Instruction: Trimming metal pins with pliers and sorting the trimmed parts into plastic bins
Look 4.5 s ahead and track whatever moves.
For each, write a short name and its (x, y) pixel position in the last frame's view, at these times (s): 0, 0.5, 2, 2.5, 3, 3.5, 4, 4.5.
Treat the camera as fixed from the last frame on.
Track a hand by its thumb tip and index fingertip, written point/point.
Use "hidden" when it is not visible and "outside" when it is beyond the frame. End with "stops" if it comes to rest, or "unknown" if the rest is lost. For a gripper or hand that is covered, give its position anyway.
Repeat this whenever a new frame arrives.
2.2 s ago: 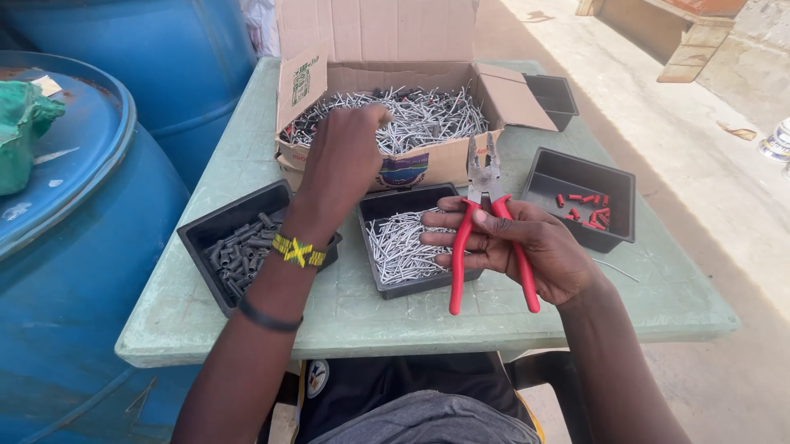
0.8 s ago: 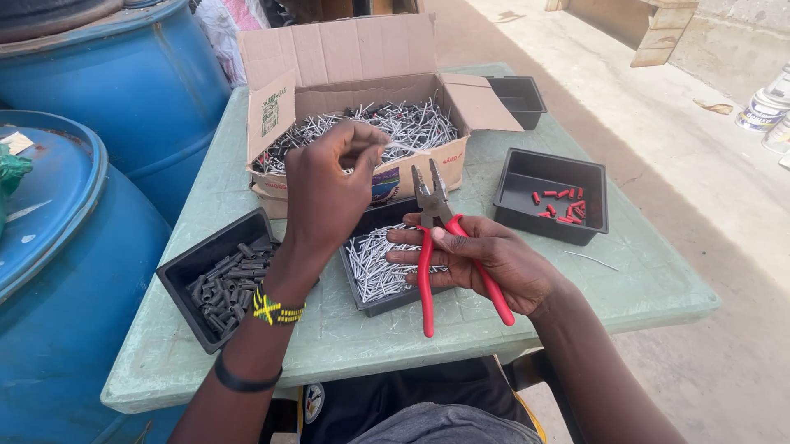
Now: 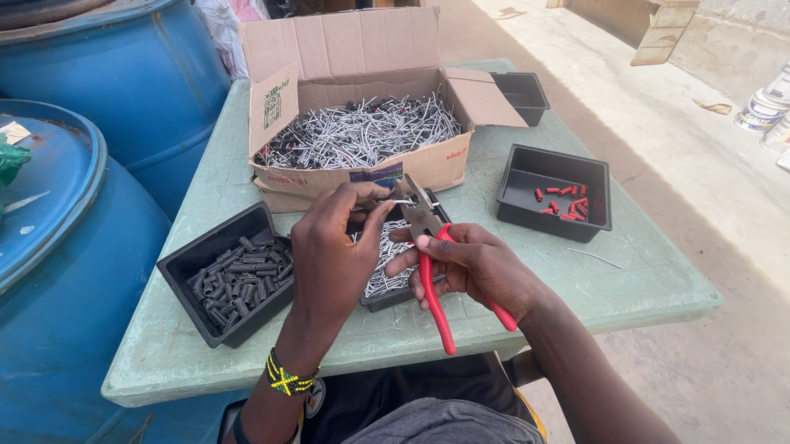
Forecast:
red-handled pliers: (432, 238) (426, 238) (413, 240) (425, 239) (417, 248) (414, 248) (413, 245) (435, 280)
thin metal pin: (397, 201) (396, 200) (389, 197) (404, 197) (389, 206) (386, 194) (384, 198) (381, 247)
left hand: (385, 200)/(386, 196) (518, 371)/(509, 334) (543, 379)/(484, 365) (393, 216)/(403, 180) (373, 210)/(382, 196) (366, 199)/(374, 199) (370, 205)/(380, 211) (359, 237)/(361, 259)
right hand: (416, 234)/(393, 253) (418, 242)/(384, 246) (401, 242)/(423, 275) (404, 245)/(389, 265) (415, 299)/(371, 256) (398, 287)/(368, 262) (403, 266)/(378, 271) (432, 303)/(435, 325)

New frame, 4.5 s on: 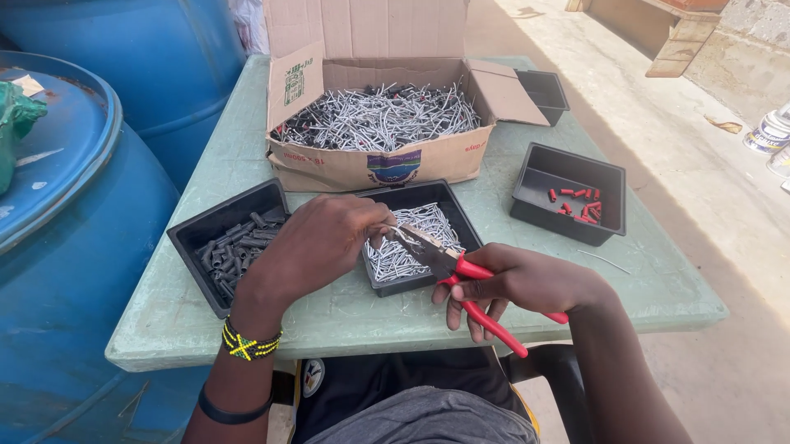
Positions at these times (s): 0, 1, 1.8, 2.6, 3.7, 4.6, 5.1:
red-handled pliers: (453, 268) (470, 205) (460, 236) (451, 243) (442, 249) (454, 223) (445, 243)
thin metal pin: hidden hidden hidden hidden (411, 85) (408, 119) (424, 202)
left hand: (379, 219)/(379, 241) (356, 194)/(374, 186) (396, 130)/(397, 120) (405, 121)/(403, 128) (404, 99)/(402, 102) (403, 123)/(412, 112) (408, 199)/(414, 190)
right hand: (449, 290)/(449, 312) (477, 208)/(419, 207) (462, 253)/(419, 242) (448, 258)/(410, 255) (440, 265)/(401, 260) (454, 232)/(416, 225) (438, 250)/(411, 242)

